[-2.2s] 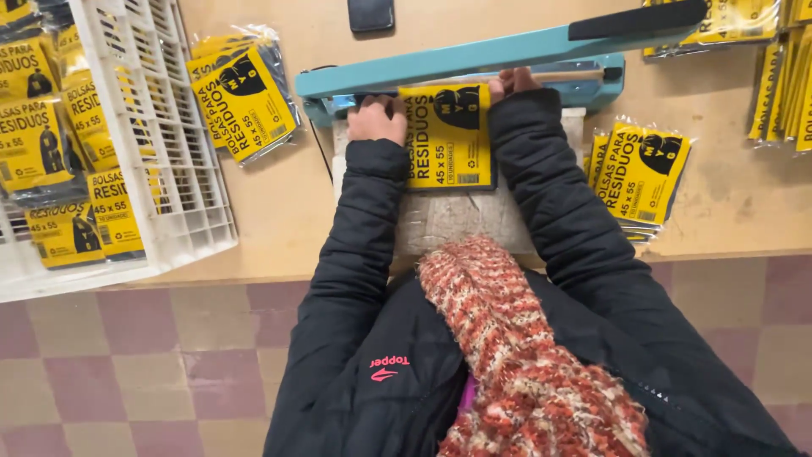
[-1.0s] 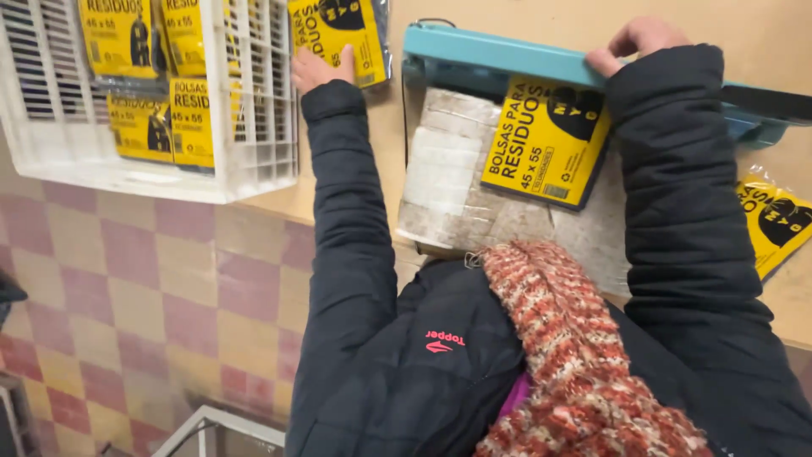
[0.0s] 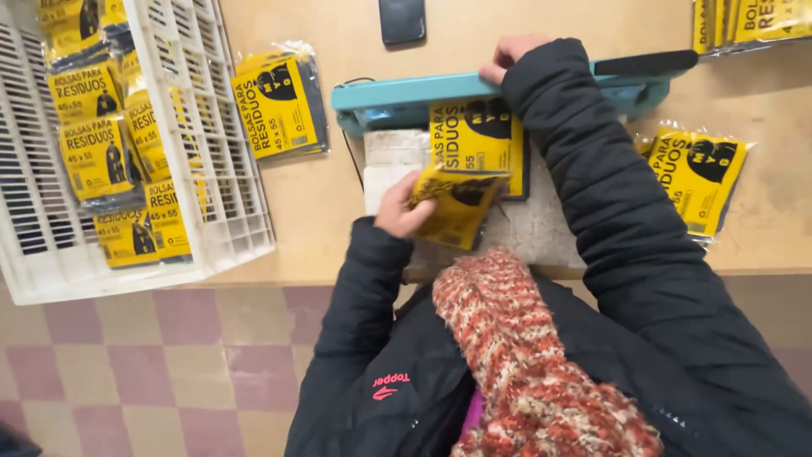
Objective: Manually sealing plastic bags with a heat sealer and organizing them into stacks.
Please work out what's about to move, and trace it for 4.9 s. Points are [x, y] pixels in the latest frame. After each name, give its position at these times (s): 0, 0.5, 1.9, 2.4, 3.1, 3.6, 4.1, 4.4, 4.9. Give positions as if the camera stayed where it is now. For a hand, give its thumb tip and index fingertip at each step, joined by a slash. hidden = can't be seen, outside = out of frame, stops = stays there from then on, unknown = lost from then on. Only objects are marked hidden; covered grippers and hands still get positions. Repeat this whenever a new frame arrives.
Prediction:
teal heat sealer with hinged arm: [507, 84] [520, 64] [505, 47] [505, 47] [491, 54] [463, 75] [468, 81] [482, 79] [510, 70]
yellow packet of trash bags: [454, 206] [492, 196] [478, 176] [474, 149] [473, 126] [485, 131] [503, 137] stops
yellow packet of trash bags: [279, 105] [279, 105] [279, 105] [279, 105] [279, 105] [279, 105] [279, 105] [277, 105] [419, 172]
left hand: [427, 196]/[432, 173] [467, 175]/[471, 147] [452, 170]/[450, 155] [423, 118]/[424, 117] [419, 98]/[414, 100] [413, 100]/[407, 111] [329, 138]/[301, 116] [320, 140]/[312, 129] [427, 219]/[427, 215]
right hand: [483, 69]/[501, 63] [517, 45]/[517, 47] [540, 155]/[543, 119] [524, 102]/[523, 105] [479, 55]/[495, 48] [466, 57]/[490, 44] [485, 60]/[504, 48] [490, 59]/[508, 50] [498, 58]/[517, 51]

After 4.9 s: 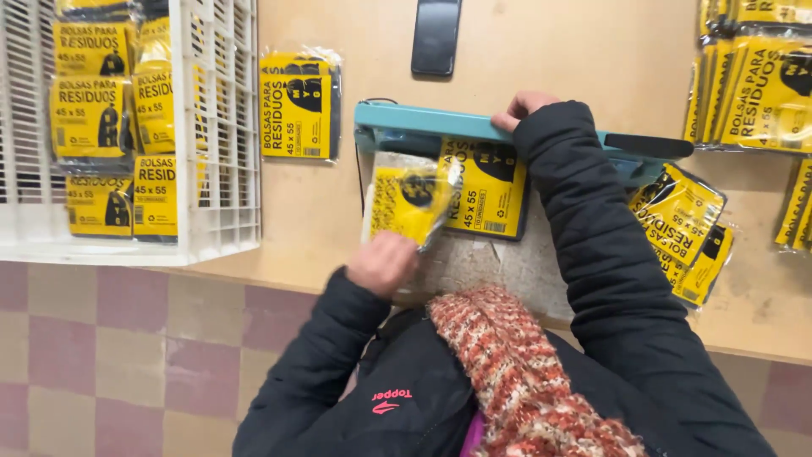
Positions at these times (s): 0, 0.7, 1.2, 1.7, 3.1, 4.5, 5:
teal heat sealer with hinged arm: [518, 131] [518, 107] [518, 107] [518, 107] [518, 107] [494, 104] [467, 113]
yellow packet of trash bags: [487, 188] [471, 171] [497, 179] [509, 204] [655, 213] stops
yellow packet of trash bags: [410, 203] [427, 224] [439, 242] [439, 242] [454, 216] [470, 175] [471, 169]
left hand: [405, 249]/[406, 245] [417, 210]/[383, 180] [451, 174]/[430, 141] [473, 182]/[471, 176] [426, 205]/[426, 194] [430, 142]/[412, 146] [412, 132]/[394, 141]
right hand: [496, 116]/[513, 114] [495, 166]/[519, 149] [530, 179]/[547, 172] [551, 192]/[569, 183] [496, 217]/[496, 195] [497, 91]/[510, 104] [494, 102]/[508, 94]

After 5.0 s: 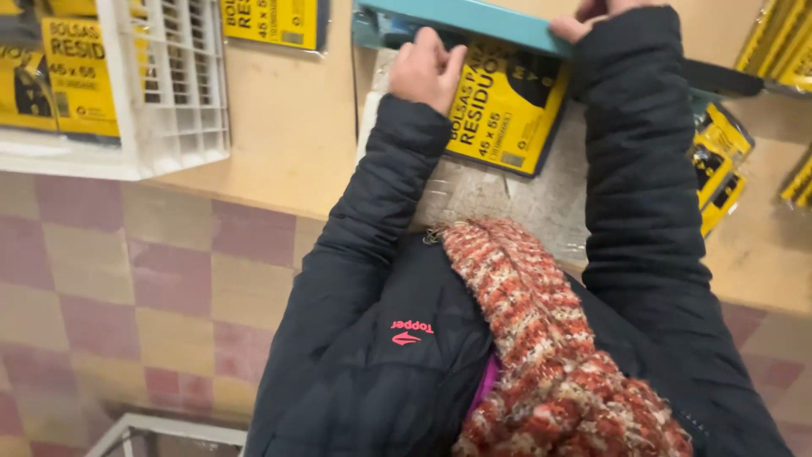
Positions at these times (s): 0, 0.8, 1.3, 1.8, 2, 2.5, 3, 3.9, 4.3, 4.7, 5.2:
teal heat sealer with hinged arm: [552, 36] [574, 46] [608, 62] [658, 56] [725, 43] [725, 43] [725, 43] [652, 14] [579, 30] [578, 15] [586, 30]
yellow packet of trash bags: [505, 108] [501, 110] [501, 110] [501, 110] [501, 110] [586, 137] [733, 172] stops
yellow packet of trash bags: [273, 19] outside outside [474, 170] [495, 175] [470, 181] [522, 153] [524, 95] [525, 101] [518, 101] [518, 101]
left hand: [455, 49]/[432, 57] [302, 39]/[294, 14] [300, 16]/outside [459, 210]/[452, 170] [482, 160]/[474, 106] [467, 143]/[459, 124] [509, 110]/[508, 113] [483, 45]/[472, 44] [484, 44]/[472, 50] [330, 15]/outside outside
right hand: [559, 29]/[578, 22] [545, 36]/[572, 30] [554, 39]/[578, 38] [591, 28]/[603, 26] [587, 89]/[591, 87] [606, 146]/[645, 120] [577, 157]/[573, 131] [616, 15]/[633, 18] [568, 17]/[601, 0] [575, 8]/outside [572, 16]/[596, 5]

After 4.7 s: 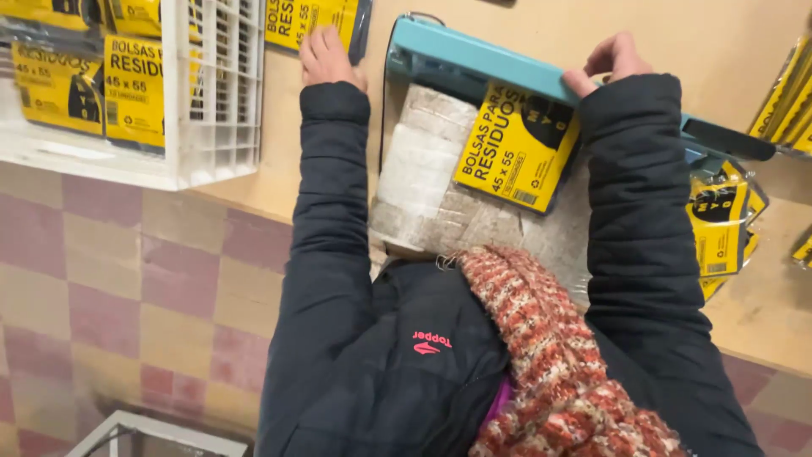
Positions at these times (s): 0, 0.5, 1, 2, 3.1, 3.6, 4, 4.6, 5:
teal heat sealer with hinged arm: [574, 86] [580, 100] [589, 110] [587, 75] [587, 75] [587, 75] [578, 68] [563, 85] [556, 88]
yellow packet of trash bags: [518, 149] [518, 149] [518, 149] [566, 151] [692, 222] stops
yellow packet of trash bags: [312, 19] outside [423, 10] [450, 189] [505, 155] [518, 138] [519, 134] [510, 152] [510, 152]
yellow packet of trash bags: hidden hidden outside outside outside outside outside [311, 16] [314, 11]
left hand: [349, 60]/[332, 28] [361, 41]/[358, 39] [357, 64]/[369, 44] [423, 136]/[407, 127] [482, 102]/[486, 107] [489, 86]/[475, 90] [483, 81]/[473, 78] [343, 52]/[333, 20] [345, 34]/[343, 35]
right hand: [572, 78]/[599, 63] [569, 85]/[591, 77] [577, 89]/[593, 86] [596, 161]/[608, 143] [569, 133]/[566, 134] [574, 108]/[585, 119] [571, 40]/[591, 42] [557, 75]/[584, 68] [548, 79]/[575, 70]

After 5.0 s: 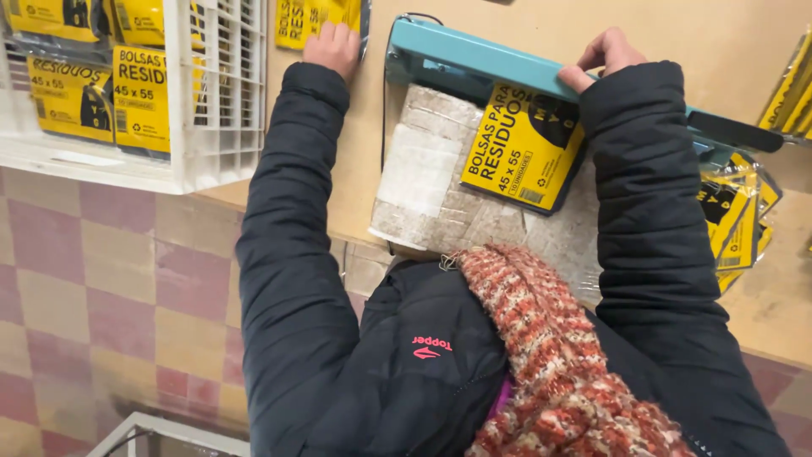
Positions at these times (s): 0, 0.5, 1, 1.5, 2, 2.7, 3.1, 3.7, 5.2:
teal heat sealer with hinged arm: [574, 83] [591, 89] [608, 121] [658, 97] [658, 97] [658, 97] [658, 97] [564, 102] [604, 82]
yellow packet of trash bags: [524, 146] [524, 146] [524, 146] [539, 148] [566, 158] [668, 237] stops
yellow packet of trash bags: [320, 20] [350, 77] [355, 74] [427, 170] [464, 188] [492, 182] [494, 158] [495, 156] [518, 144]
left hand: [352, 39]/[349, 41] [342, 78]/[295, 55] [311, 65]/[290, 39] [377, 154]/[368, 143] [409, 169]/[405, 154] [440, 112]/[442, 112] [448, 109]/[435, 94] [451, 99]/[438, 92] [473, 126]/[468, 104]
right hand: [564, 72]/[593, 61] [569, 77]/[598, 65] [573, 93]/[596, 91] [579, 136]/[578, 145] [615, 162]/[630, 168] [539, 143]/[531, 146] [547, 114]/[559, 125] [538, 81]/[567, 74] [558, 77]/[583, 73]

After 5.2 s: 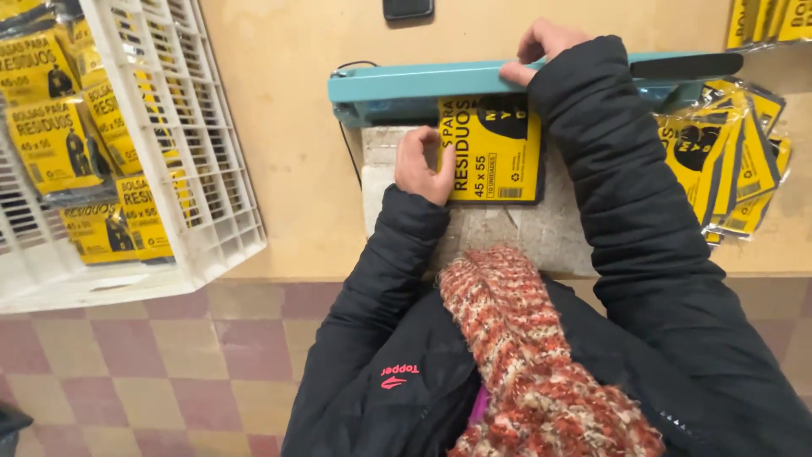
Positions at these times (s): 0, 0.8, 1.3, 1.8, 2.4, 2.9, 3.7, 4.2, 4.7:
teal heat sealer with hinged arm: [527, 76] [554, 126] [585, 141] stops
yellow packet of trash bags: [689, 155] [689, 155] [689, 155] [689, 155] [563, 176] [543, 165] [348, 220] [359, 203] [340, 261]
yellow packet of trash bags: [491, 150] [488, 150] [487, 184] [495, 203] [373, 209] [373, 209] [384, 221] [390, 228] [373, 219]
left hand: [448, 148]/[433, 133] [465, 152]/[436, 117] [463, 165]/[455, 132] [457, 152]/[456, 151] [527, 201]/[514, 166] [533, 228]/[520, 186] [343, 203]/[319, 205] [359, 207]/[345, 197] [372, 239]/[349, 205]
right hand: [506, 71]/[529, 56] [532, 90]/[542, 86] [532, 129]/[526, 128] [541, 150]/[542, 146] [593, 167]/[623, 157] [544, 168]/[562, 127] [394, 180]/[400, 156] [428, 170]/[448, 134] [403, 217]/[413, 196]

